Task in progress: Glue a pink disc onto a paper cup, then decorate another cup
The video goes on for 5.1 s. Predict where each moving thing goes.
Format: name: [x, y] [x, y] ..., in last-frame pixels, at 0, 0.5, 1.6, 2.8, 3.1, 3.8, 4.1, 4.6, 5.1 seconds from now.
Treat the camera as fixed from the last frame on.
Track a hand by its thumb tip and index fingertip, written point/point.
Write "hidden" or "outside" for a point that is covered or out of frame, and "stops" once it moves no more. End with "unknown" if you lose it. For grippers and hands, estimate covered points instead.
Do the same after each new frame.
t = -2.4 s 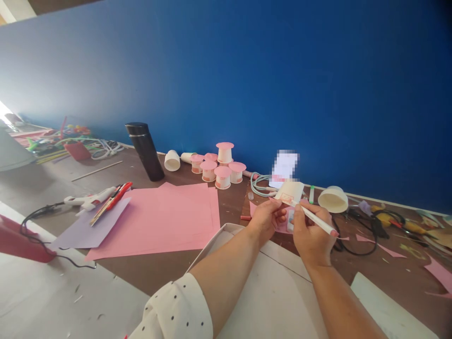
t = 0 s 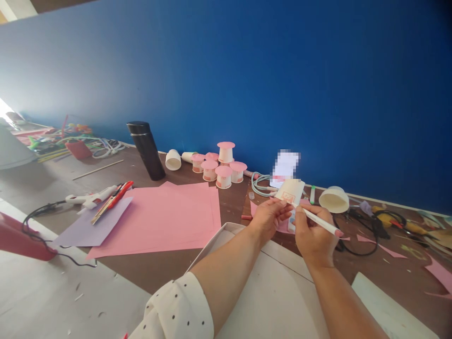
left hand: [287, 201]/[286, 202] [291, 201]/[289, 203] [293, 205]/[292, 206] [292, 203]/[290, 205] [292, 203]/[291, 205] [297, 207]/[295, 208] stops

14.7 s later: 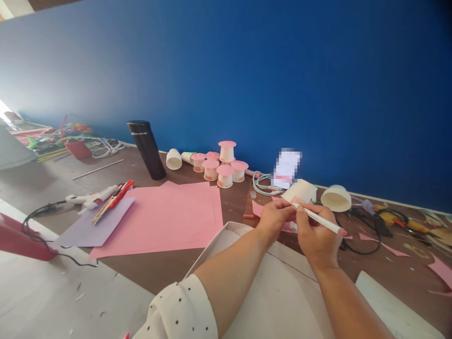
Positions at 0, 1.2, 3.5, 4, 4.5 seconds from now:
left hand: [302, 207]/[297, 208] [298, 203]/[294, 206] [294, 199]/[288, 205] stops

